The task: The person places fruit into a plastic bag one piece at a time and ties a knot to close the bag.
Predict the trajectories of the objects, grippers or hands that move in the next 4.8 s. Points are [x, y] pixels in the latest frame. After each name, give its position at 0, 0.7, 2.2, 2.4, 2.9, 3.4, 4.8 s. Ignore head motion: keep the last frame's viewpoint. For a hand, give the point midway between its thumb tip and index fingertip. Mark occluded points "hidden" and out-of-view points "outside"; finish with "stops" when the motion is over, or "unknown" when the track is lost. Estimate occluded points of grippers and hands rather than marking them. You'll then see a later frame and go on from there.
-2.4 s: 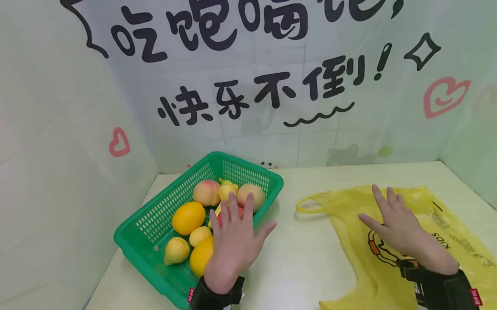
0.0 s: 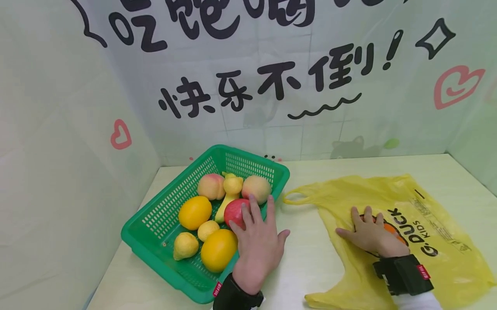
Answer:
yellow plastic bag: [390, 239] [384, 240] [379, 244] [377, 242] [371, 238] [371, 238] [363, 236]
right hand: [339, 215] [338, 214] [342, 214] [348, 212] [367, 200] [391, 194] [380, 203]

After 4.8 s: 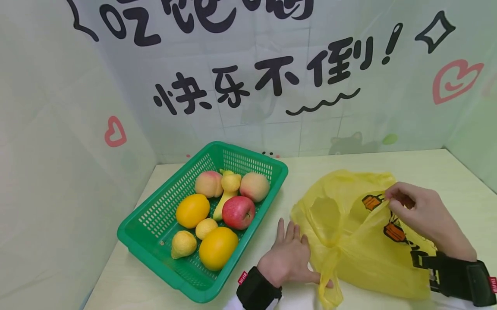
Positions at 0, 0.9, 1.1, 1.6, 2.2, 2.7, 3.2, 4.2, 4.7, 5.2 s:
yellow plastic bag: [362, 232] [373, 221] [375, 220] [366, 219] [363, 221] [368, 221] stops
left hand: [311, 253] [311, 253] [311, 251] [319, 246] [347, 278] [317, 275] [278, 252] [225, 226] [224, 243] [223, 246]
right hand: [378, 199] [438, 175] [444, 171] [396, 175] [397, 175] [407, 176] stops

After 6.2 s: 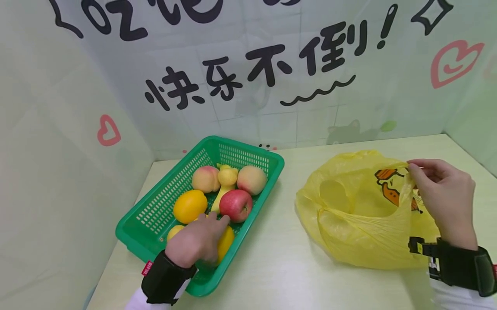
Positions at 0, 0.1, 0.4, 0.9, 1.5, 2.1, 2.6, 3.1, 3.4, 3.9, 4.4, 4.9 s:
large orange: [217, 244] [216, 242] [216, 235] [216, 216] [250, 215] [306, 212] [331, 203] [348, 206] [358, 210] [366, 219] [367, 220] [364, 223]
left hand: [218, 242] [218, 241] [219, 234] [218, 212] [251, 213] [300, 210] [325, 202] [344, 203] [354, 208] [362, 217] stops
right hand: [403, 164] [403, 164] [402, 165] [400, 164] [398, 164] [397, 165] [397, 163] [395, 164] [393, 164] stops

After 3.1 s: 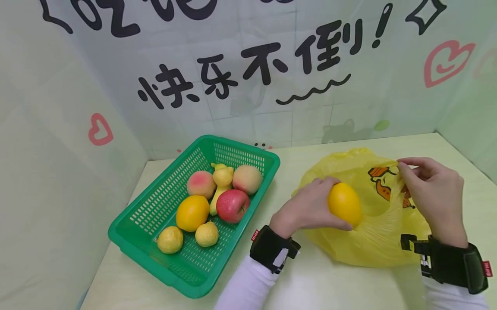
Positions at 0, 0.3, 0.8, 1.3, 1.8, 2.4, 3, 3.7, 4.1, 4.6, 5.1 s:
large orange: [343, 205] [353, 210] [361, 218] [363, 219] [360, 222] [358, 218] stops
left hand: [339, 202] [349, 207] [357, 216] [358, 216] [357, 215] [355, 213] [348, 213] [342, 202] [320, 189] [291, 182] [248, 181]

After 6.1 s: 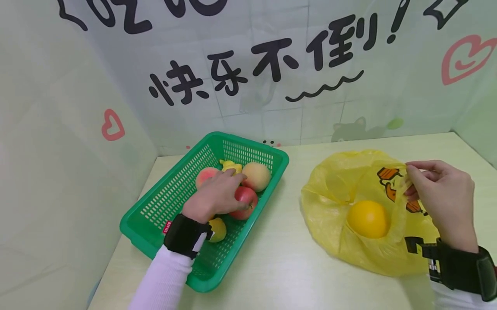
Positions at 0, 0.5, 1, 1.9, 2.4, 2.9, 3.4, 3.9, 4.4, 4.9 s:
red apple: [242, 202] [243, 203] [243, 202] [244, 203] [245, 197] [248, 190] [260, 178] [294, 173] [328, 177] [357, 183]
left hand: [245, 191] [245, 199] [243, 200] [243, 202] [243, 194] [246, 188] [249, 180] [284, 173] [314, 178] [341, 188]

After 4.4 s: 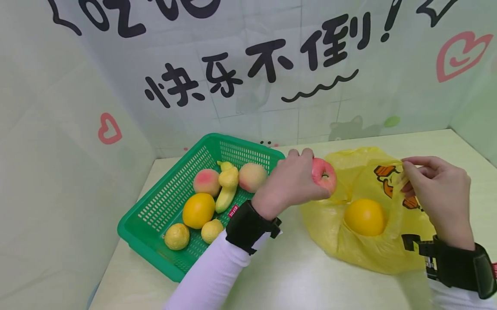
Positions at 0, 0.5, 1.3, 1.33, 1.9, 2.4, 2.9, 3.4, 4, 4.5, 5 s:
red apple: [320, 177] [349, 184] [375, 185] [375, 185] [379, 187] [383, 190] [381, 197] [383, 205] [380, 205] stops
left hand: [309, 178] [336, 187] [370, 185] [371, 185] [378, 185] [381, 186] [381, 195] [382, 203] [382, 203] [376, 197] [353, 190]
right hand: [395, 162] [395, 161] [383, 160] [383, 160] [389, 159] [389, 159] [390, 159] [390, 159] [393, 158] stops

